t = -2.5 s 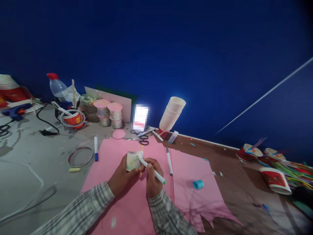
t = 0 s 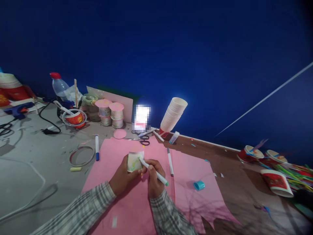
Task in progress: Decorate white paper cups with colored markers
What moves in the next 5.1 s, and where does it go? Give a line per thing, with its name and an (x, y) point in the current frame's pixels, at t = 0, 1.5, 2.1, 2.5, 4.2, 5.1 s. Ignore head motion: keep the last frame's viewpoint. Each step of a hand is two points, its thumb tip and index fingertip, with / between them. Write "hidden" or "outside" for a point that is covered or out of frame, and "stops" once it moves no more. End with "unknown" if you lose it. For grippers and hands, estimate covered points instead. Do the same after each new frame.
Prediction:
right hand: (150, 165)/(146, 162) (149, 165)/(146, 162) (149, 165)/(145, 162) (149, 165)/(145, 162) (151, 165)/(146, 164) (156, 162)/(154, 154)

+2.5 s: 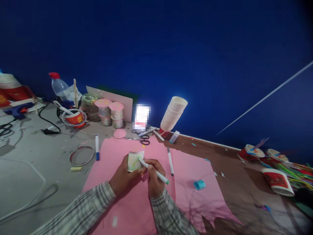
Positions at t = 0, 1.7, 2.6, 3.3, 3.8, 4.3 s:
right hand: (149, 165)/(145, 162) (151, 165)/(146, 163) (156, 162)/(154, 153) (151, 166)/(145, 163) (153, 165)/(147, 162) (152, 163)/(150, 155)

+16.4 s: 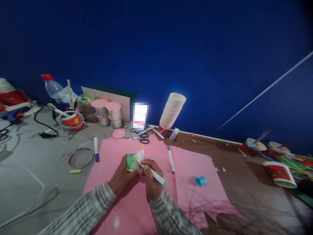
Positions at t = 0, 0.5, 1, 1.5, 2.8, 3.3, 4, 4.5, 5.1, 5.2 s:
right hand: (146, 166)/(141, 163) (148, 165)/(143, 163) (147, 165)/(143, 163) (147, 164)/(142, 163) (145, 166)/(141, 164) (148, 165)/(145, 160) (149, 163)/(151, 153) (148, 164)/(150, 154) stops

